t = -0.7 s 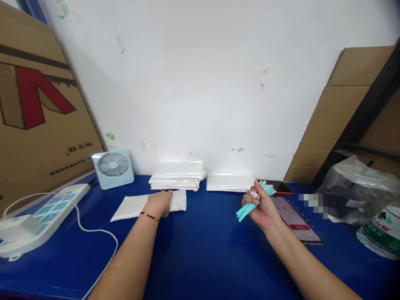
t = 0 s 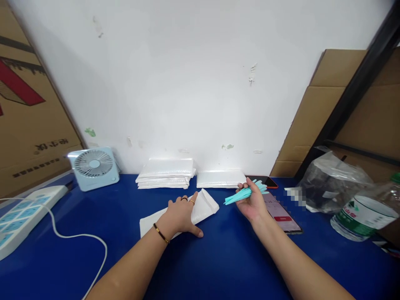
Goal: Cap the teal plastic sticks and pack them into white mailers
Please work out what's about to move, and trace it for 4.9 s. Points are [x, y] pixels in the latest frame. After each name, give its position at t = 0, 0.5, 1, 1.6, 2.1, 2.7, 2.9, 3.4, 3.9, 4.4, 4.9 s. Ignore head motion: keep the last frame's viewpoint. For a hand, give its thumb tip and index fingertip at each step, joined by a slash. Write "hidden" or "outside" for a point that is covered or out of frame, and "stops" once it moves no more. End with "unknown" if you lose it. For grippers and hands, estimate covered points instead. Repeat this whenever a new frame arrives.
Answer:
bundle of teal plastic sticks: [246, 193] [240, 194] [237, 197] [221, 196] [222, 216] [222, 217] [220, 218] hidden hidden hidden hidden
white bubble mailer: [179, 215] [195, 213] [194, 217] [187, 214] [185, 219] [184, 220] [183, 220] [183, 220] [182, 221] [179, 220] [185, 225]
left hand: [203, 234]/[198, 194] [205, 224]/[211, 191] [219, 224]/[220, 204] [205, 212]/[205, 203] [209, 241]/[205, 197] stops
right hand: [246, 179]/[249, 184] [240, 180]/[240, 191] [229, 189]/[224, 197] [238, 183]/[227, 178] [232, 187]/[218, 189] [225, 189]/[215, 187] [219, 195]/[212, 191] [224, 221]/[217, 214] [220, 218]/[214, 209] [224, 219]/[215, 210] [234, 248]/[223, 239]

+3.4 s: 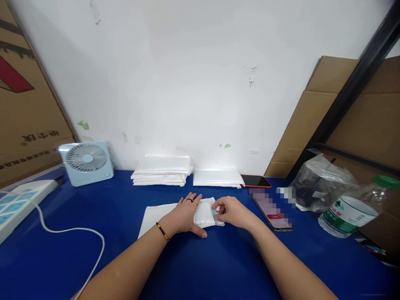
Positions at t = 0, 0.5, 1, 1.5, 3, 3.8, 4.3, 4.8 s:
white bubble mailer: [179, 217] [178, 218] [175, 216] [181, 222] [160, 155] [160, 162] stops
white bubble mailer: [218, 176] [218, 176] [218, 176] [218, 176] [218, 176] [212, 176] [217, 178] [218, 199]
right hand: [220, 218]/[213, 211] [216, 215]/[210, 206] [220, 217]/[211, 207] [228, 244]/[218, 235] [187, 155]/[189, 158] [224, 184]/[215, 174] [228, 185]/[224, 181] [223, 189]/[221, 189]

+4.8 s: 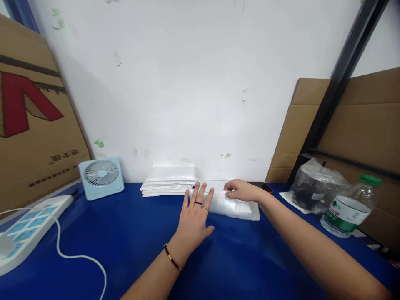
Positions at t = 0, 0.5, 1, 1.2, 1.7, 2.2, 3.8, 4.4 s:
white bubble mailer: [225, 203] [206, 197] [210, 194] [205, 191] [198, 202] [172, 214] [140, 221] [132, 225]
bunch of teal plastic sticks: hidden hidden [235, 214] [233, 213] [230, 208] [219, 217] [218, 223] [220, 222]
left hand: [211, 226]/[214, 191] [197, 207]/[206, 185] [215, 194]/[219, 189] [211, 190]/[214, 186] [182, 207]/[195, 192] [150, 219]/[168, 207] [143, 225]/[152, 201] [210, 224]/[208, 212]
right hand: [229, 195]/[226, 196] [245, 183]/[237, 183] [234, 198]/[227, 199] [230, 197]/[226, 203] [231, 194]/[232, 205] [231, 198]/[236, 208] [231, 206]/[226, 197] [241, 235]/[227, 206]

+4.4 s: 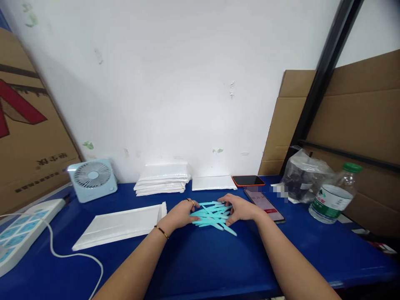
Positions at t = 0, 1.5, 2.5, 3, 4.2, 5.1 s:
bunch of teal plastic sticks: [211, 216] [203, 217] stops
teal plastic stick: hidden [197, 209] [201, 201] [199, 198] stops
left hand: [201, 219]/[199, 207] [200, 208]/[201, 208] [200, 209]/[198, 210] [198, 206]/[195, 206] [195, 206]/[192, 208] [195, 211]/[192, 209]
right hand: [230, 227]/[218, 200] [220, 207]/[218, 204] [219, 210]/[218, 207] [217, 203]/[217, 200] [218, 206]/[219, 204] [224, 210]/[225, 208]

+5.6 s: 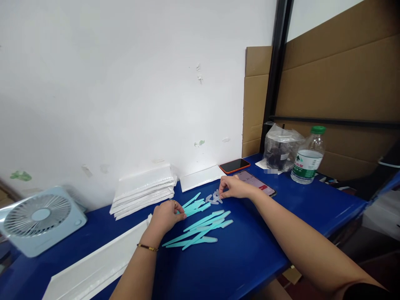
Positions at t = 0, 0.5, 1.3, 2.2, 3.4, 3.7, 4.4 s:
left hand: [186, 217]/[182, 216] [188, 221]/[187, 224] [194, 218]/[187, 221] [191, 220]/[188, 223] [191, 218]/[187, 217] [201, 233]/[197, 231] [194, 242]/[192, 240]

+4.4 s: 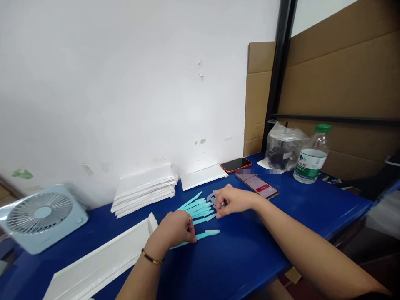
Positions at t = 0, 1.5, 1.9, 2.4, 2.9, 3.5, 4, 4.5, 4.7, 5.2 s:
teal plastic stick: hidden hidden hidden hidden hidden [195, 208] [194, 209] [192, 204] [191, 203] [189, 201]
small clear plastic cap: hidden [214, 193] [208, 192] [205, 194] [197, 197] [191, 197] stops
small clear plastic cap: hidden hidden hidden hidden [216, 192] [216, 194] [212, 192] [200, 197] [204, 196] [211, 181]
left hand: [195, 241]/[193, 239] [189, 200]/[193, 209] [190, 201]/[192, 206] [190, 201]/[191, 201] [190, 203]/[190, 199] [189, 208]/[190, 212] [189, 211]/[189, 212] [188, 207]/[189, 207] [187, 206]/[188, 207] [187, 203]/[188, 201]
right hand: [218, 217]/[220, 215] [218, 196]/[217, 198] [212, 192]/[211, 193] [210, 193]/[209, 195] [212, 189]/[211, 190] [217, 195]/[216, 194] [216, 192]/[212, 193] [204, 197]/[202, 197] [207, 196]/[206, 196] [211, 184]/[210, 185]

